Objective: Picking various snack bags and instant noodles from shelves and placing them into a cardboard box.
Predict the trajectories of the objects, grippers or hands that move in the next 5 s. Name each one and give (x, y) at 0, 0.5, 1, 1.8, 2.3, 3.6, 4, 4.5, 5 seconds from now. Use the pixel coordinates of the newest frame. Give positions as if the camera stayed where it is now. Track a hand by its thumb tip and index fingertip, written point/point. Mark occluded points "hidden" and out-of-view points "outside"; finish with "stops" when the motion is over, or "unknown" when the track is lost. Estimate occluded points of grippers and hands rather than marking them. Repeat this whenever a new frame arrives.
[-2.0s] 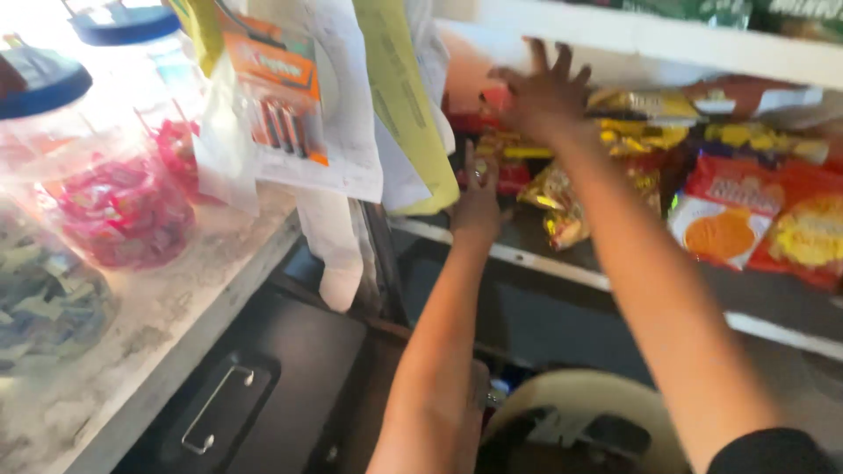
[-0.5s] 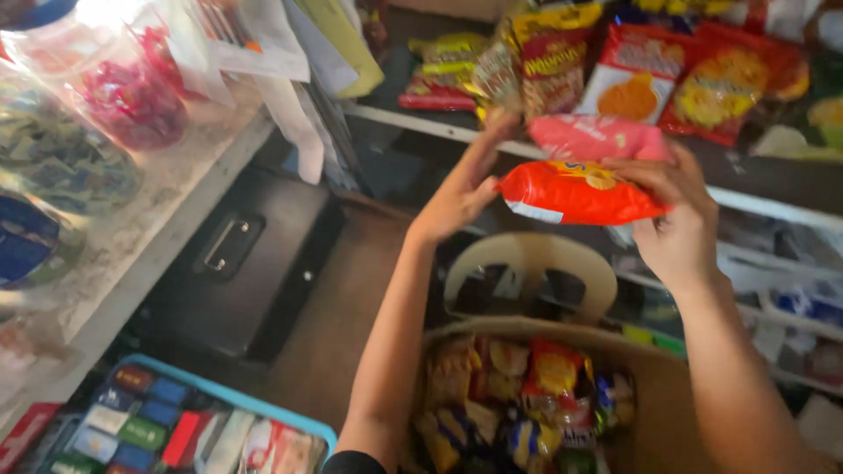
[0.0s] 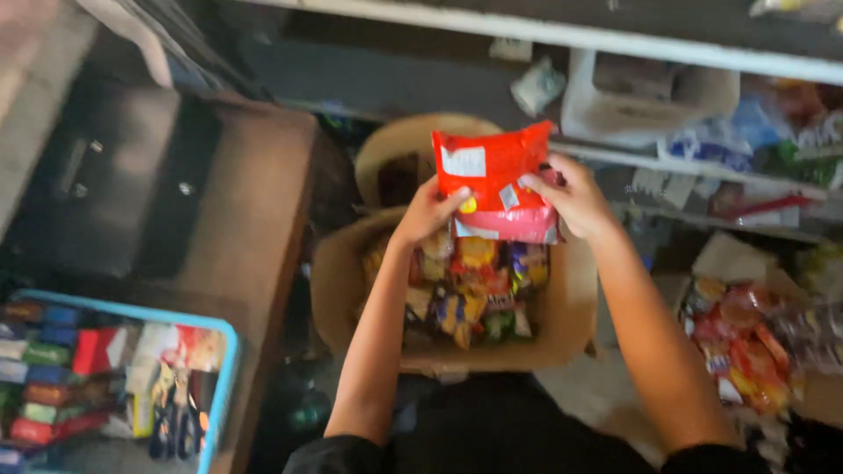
bright red snack bag: (490, 165) (503, 110) (516, 44) (465, 250) (493, 240) stops
pink snack bag: (507, 224) (620, 97) outside hidden hidden (563, 153) (496, 236) (439, 249) (387, 236)
left hand: (469, 189)/(469, 170) (468, 141)/(472, 125) (480, 78)/(491, 75) (448, 262)/(450, 255) (472, 200)/(451, 178) (517, 182)/(485, 156) (460, 250)/(448, 251) (421, 262)/(414, 256) (397, 259)/(390, 253)
right hand: (525, 176)/(524, 153) (594, 112)/(633, 74) outside (479, 248)/(492, 217) (553, 159)/(549, 148) outside (516, 247)/(512, 227) (484, 263)/(486, 260) (455, 274)/(454, 260)

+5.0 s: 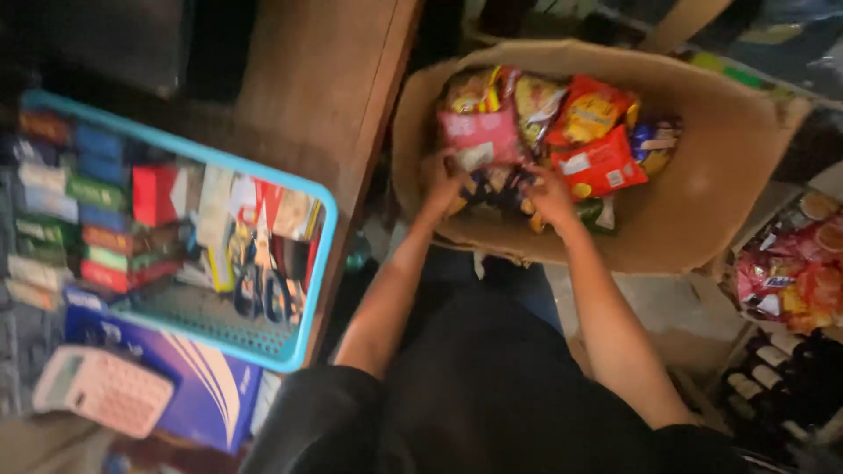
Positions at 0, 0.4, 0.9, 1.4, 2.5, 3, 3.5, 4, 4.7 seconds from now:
pink snack bag: (479, 137) (459, 148) stops
yellow striped Oishi snack bag: outside outside outside outside (635, 175) (575, 117) stops
small red snack packet: hidden hidden hidden hidden (569, 185) (517, 106) stops
left hand: (466, 154)/(459, 145) (577, 143)/(575, 108) outside outside (489, 163)/(471, 158) (496, 144)/(475, 126) outside outside outside
right hand: (528, 188)/(530, 169) (607, 149)/(615, 124) outside outside (588, 158)/(595, 143) (563, 162)/(559, 146) outside outside outside

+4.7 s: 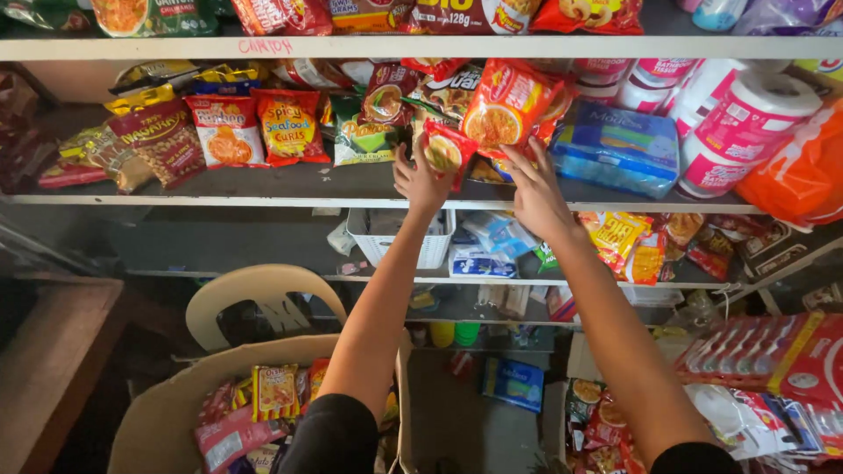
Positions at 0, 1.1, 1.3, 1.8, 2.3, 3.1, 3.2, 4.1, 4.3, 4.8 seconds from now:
orange-red pancit canton noodle pack: (507, 105) (391, 284) (335, 350) (301, 435) (203, 456) stops
small red noodle pack with yellow bowl: (444, 151) (453, 175) (453, 175) (453, 175) (453, 175) (453, 175) (453, 175) (389, 313) (374, 383) (295, 422)
left hand: (454, 166)/(420, 134) (404, 268)/(411, 256) (363, 338)/(376, 329) (348, 452)/(340, 461) outside (439, 293)/(426, 249) (447, 250)/(427, 206) (400, 312)/(397, 295) (377, 373)/(388, 364) (332, 435)/(320, 428)
right hand: (523, 189)/(507, 161) (469, 284)/(463, 295) (413, 332)/(411, 328) (372, 405)/(374, 393) (327, 424)/(317, 406) (456, 260)/(448, 241) (486, 239)/(487, 210) (419, 317)/(418, 296) (393, 384)/(390, 367) (343, 417)/(341, 399)

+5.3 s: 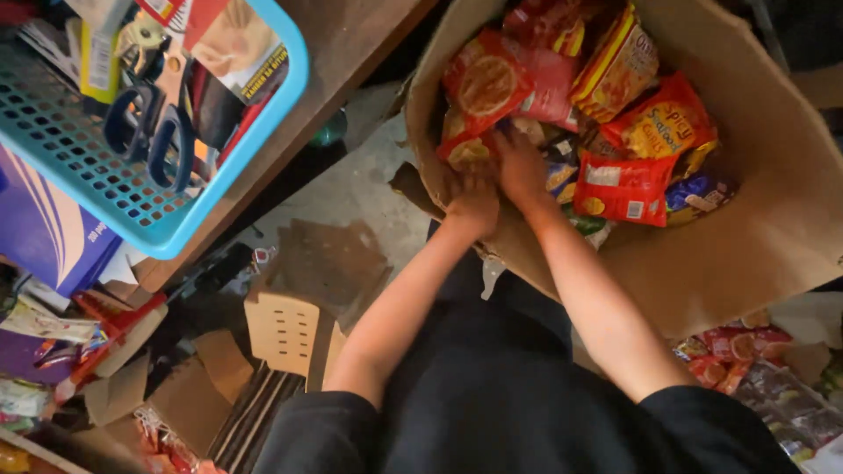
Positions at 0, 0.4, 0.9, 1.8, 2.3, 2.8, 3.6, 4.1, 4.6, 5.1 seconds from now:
small red noodle pack with yellow bowl: (468, 151) (445, 152) (417, 155) stops
orange-red pancit canton noodle pack: hidden hidden hidden hidden hidden hidden (523, 131) (487, 14) stops
left hand: (495, 219)/(490, 206) (469, 187)/(466, 166) (841, 236)/outside outside outside outside (497, 146)/(486, 114) (466, 97)/(471, 98) (670, 96)/(675, 71) outside
right hand: (494, 152)/(489, 127) (519, 164)/(514, 148) outside outside outside outside (554, 122)/(561, 100) (538, 125)/(542, 103) (738, 146)/(743, 122) outside

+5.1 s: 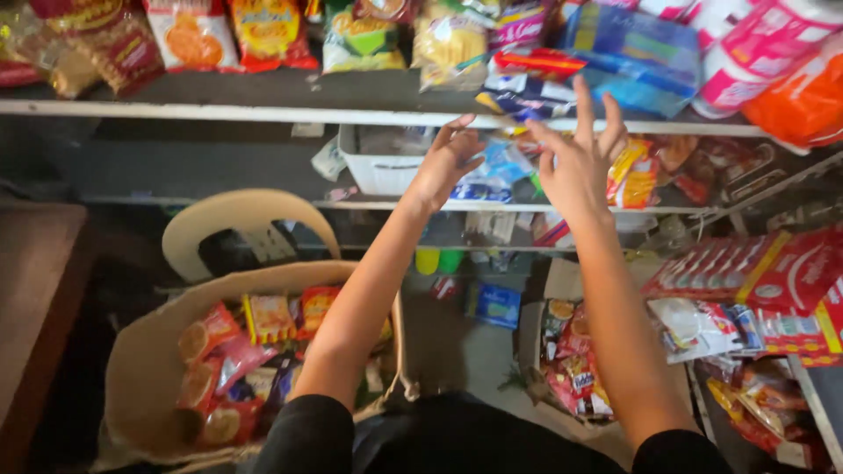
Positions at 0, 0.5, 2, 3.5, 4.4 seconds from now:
blue and yellow Piattos bag: (524, 100) (523, 100) (346, 280) (297, 295) (297, 295)
red and white Rinbee bag: (537, 62) (537, 62) (537, 62) (537, 62) (405, 199)
left hand: (474, 142)/(474, 119) (490, 146)/(477, 138) (330, 331)/(323, 324) (472, 158)/(476, 141) (404, 228)/(402, 204)
right hand: (550, 153)/(530, 129) (562, 147)/(569, 114) (367, 284)/(384, 269) (510, 146)/(501, 110) (459, 212)/(449, 190)

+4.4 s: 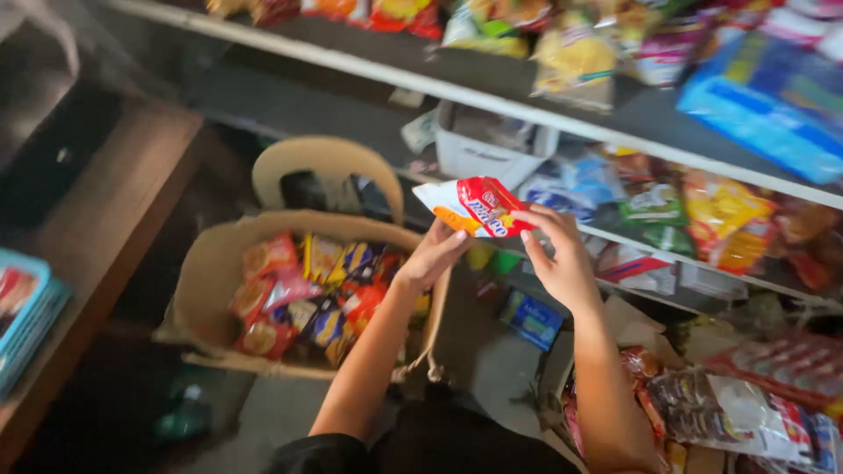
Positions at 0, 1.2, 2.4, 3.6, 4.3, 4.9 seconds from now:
red and white Rinbee bag: (474, 208) (336, 236) stops
beige Potato Fries bag: (576, 63) (576, 63) (576, 63) (470, 126) (360, 266) (309, 231)
left hand: (461, 232)/(465, 207) (351, 287)/(345, 283) (533, 138)/(539, 96) (427, 148)/(431, 143) (377, 318)/(380, 314) (342, 287)/(349, 275)
right hand: (524, 235)/(521, 210) (395, 300)/(395, 264) (560, 159)/(580, 111) (521, 171)/(538, 152) (392, 287)/(405, 253) (377, 268)/(373, 246)

